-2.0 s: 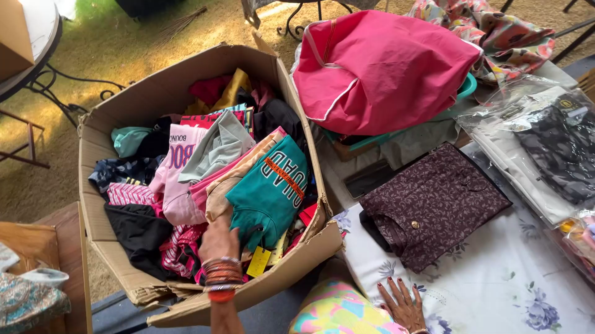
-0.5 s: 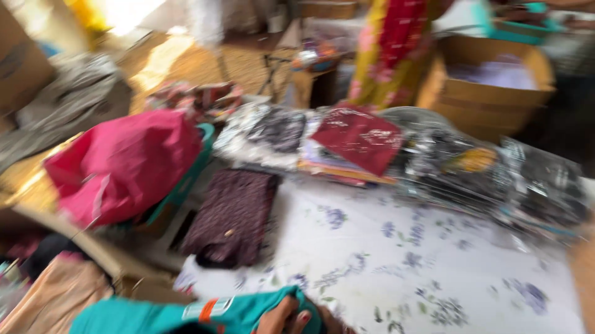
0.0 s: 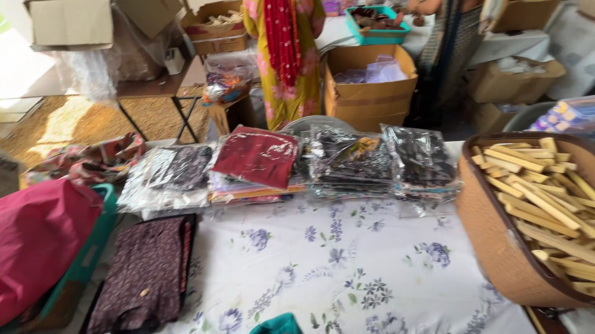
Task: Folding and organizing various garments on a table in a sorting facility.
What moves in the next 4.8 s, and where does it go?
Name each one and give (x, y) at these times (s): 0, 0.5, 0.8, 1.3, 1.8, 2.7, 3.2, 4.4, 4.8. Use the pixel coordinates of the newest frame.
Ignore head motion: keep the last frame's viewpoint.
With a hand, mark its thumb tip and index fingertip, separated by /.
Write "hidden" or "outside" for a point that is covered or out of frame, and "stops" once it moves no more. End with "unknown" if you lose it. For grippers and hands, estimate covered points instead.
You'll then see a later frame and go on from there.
teal hoodie with orange stripes: outside (329, 300) (366, 270) (323, 245) (298, 218) (309, 228) (326, 217) (333, 229) (320, 241)

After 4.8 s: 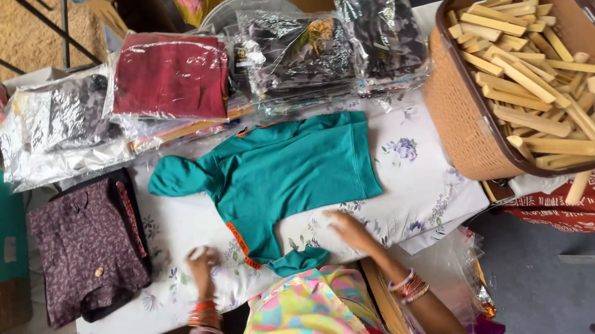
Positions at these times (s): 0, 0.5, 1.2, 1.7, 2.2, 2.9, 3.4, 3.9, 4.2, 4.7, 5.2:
teal hoodie with orange stripes: (284, 174) (286, 182) (292, 215) (303, 219) (308, 213) (291, 215) (302, 211) (293, 202) (283, 198) (291, 200) (285, 199)
left hand: (206, 250)/(196, 247) (248, 261)/(242, 245) (239, 318)/(238, 311) (259, 231)/(250, 218) (243, 233)/(230, 221) (237, 235)/(226, 225) (252, 177)/(240, 164) (204, 161)/(205, 163) (203, 168)/(200, 165) (197, 199)/(162, 202) (170, 230)/(142, 239)
right hand: (329, 226)/(324, 213) (367, 201)/(362, 195) (367, 239)/(373, 242) (347, 177)/(345, 174) (326, 148)/(331, 131) (330, 147)/(330, 133) (352, 160)/(355, 144) (354, 137)/(354, 135) (337, 129)/(336, 121) (346, 204)/(354, 185) (367, 219)/(379, 204)

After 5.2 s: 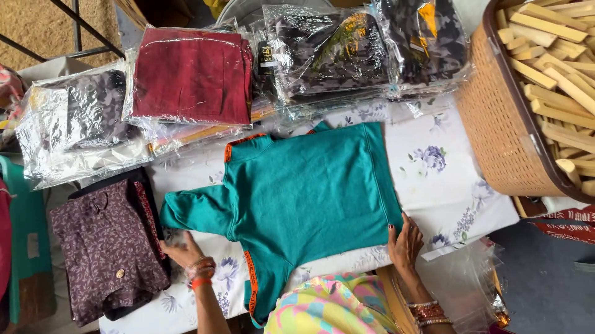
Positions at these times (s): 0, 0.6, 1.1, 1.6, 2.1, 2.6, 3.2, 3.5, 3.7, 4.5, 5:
left hand: (187, 232)/(159, 240) (257, 287)/(253, 265) (265, 257)/(260, 248) (264, 245)/(244, 231) (308, 237)/(293, 216) (258, 242)/(238, 231) (269, 220)/(248, 205) (285, 203)/(270, 185) (234, 197)/(217, 183) (222, 182)/(222, 180) (258, 197)/(235, 180)
right hand: (390, 227)/(404, 212) (406, 224)/(413, 213) (374, 224)/(381, 209) (354, 215)/(364, 191) (328, 247)/(326, 222) (375, 208)/(391, 190) (363, 167)/(374, 145) (318, 193)/(317, 171) (328, 168)/(333, 148) (346, 157)/(355, 138) (303, 217)/(295, 196)

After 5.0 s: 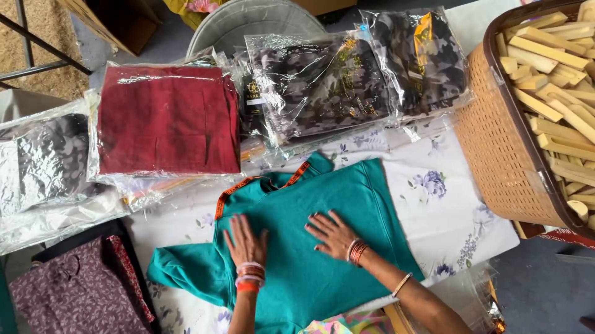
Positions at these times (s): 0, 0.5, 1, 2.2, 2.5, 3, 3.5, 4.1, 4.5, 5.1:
teal hoodie with orange stripes: (302, 246) (302, 246) (302, 246) (321, 242) (320, 246) (322, 251) (324, 254) (324, 252) (323, 254) (317, 253)
left hand: (267, 230)/(241, 214) (242, 221)/(214, 213) (256, 296)/(230, 286) (174, 256)/(162, 263) (162, 306)/(162, 285) (151, 306)/(155, 297) (289, 282)/(282, 270) (234, 267)/(226, 259) (221, 254)/(220, 255) (257, 267)/(253, 254)
right hand: (316, 248)/(306, 226) (367, 187)/(378, 165) (396, 267)/(402, 244) (404, 269)/(411, 247) (403, 268)/(409, 247) (403, 270)/(409, 248) (401, 268)/(407, 246) (319, 288)/(312, 283) (276, 284)/(271, 284) (267, 296)/(257, 295)

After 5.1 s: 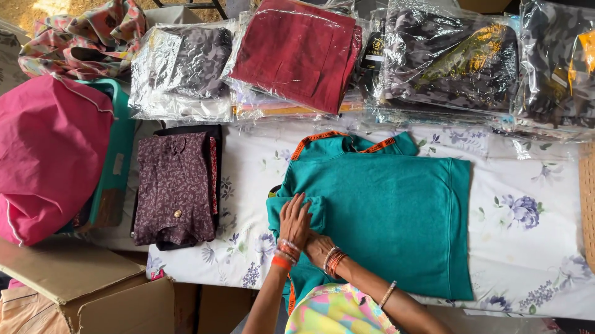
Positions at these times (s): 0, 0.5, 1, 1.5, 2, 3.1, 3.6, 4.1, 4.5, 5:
teal hoodie with orange stripes: (370, 221) (370, 222) (369, 216) (369, 216) (369, 216) (379, 220) (378, 221) (382, 203) (374, 199) (372, 200)
left hand: (308, 214)/(310, 201) (268, 227)/(258, 226) (310, 217)/(298, 196) (308, 214)/(292, 193) (300, 234)/(284, 214) (257, 265)/(262, 259) (259, 275)/(269, 264) (298, 171)/(281, 154) (297, 227)/(285, 229) (289, 224)/(285, 219)
right hand: (305, 246)/(297, 241) (308, 227)/(299, 208) (310, 234)/(308, 215) (438, 200)/(453, 181) (434, 232)/(446, 212) (415, 295)/(423, 272) (465, 291)/(462, 276) (460, 217)/(469, 205) (458, 226)/(474, 213) (461, 233)/(477, 219)

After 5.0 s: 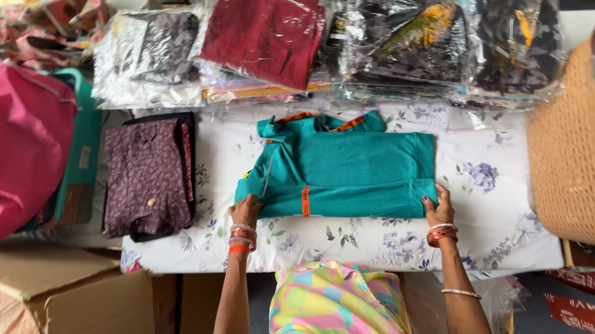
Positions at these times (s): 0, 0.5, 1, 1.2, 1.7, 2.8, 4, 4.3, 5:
teal hoodie with orange stripes: (341, 173) (338, 168) (341, 180) (339, 179) (339, 179) (342, 186) stops
left hand: (262, 203)/(257, 198) (257, 204)/(256, 201) (262, 215)/(256, 212) (270, 211)/(260, 198) (320, 230)/(323, 206) (262, 184)/(287, 202) (256, 181)/(285, 202) (257, 184)/(286, 204) (262, 183)/(286, 200)
right hand: (425, 198)/(438, 183) (427, 197)/(444, 188) (429, 211)/(447, 201) (420, 211)/(435, 198) (396, 209)/(413, 188) (264, 157)/(259, 151) (398, 136)/(394, 131) (357, 154)/(352, 138) (383, 190)/(381, 186)

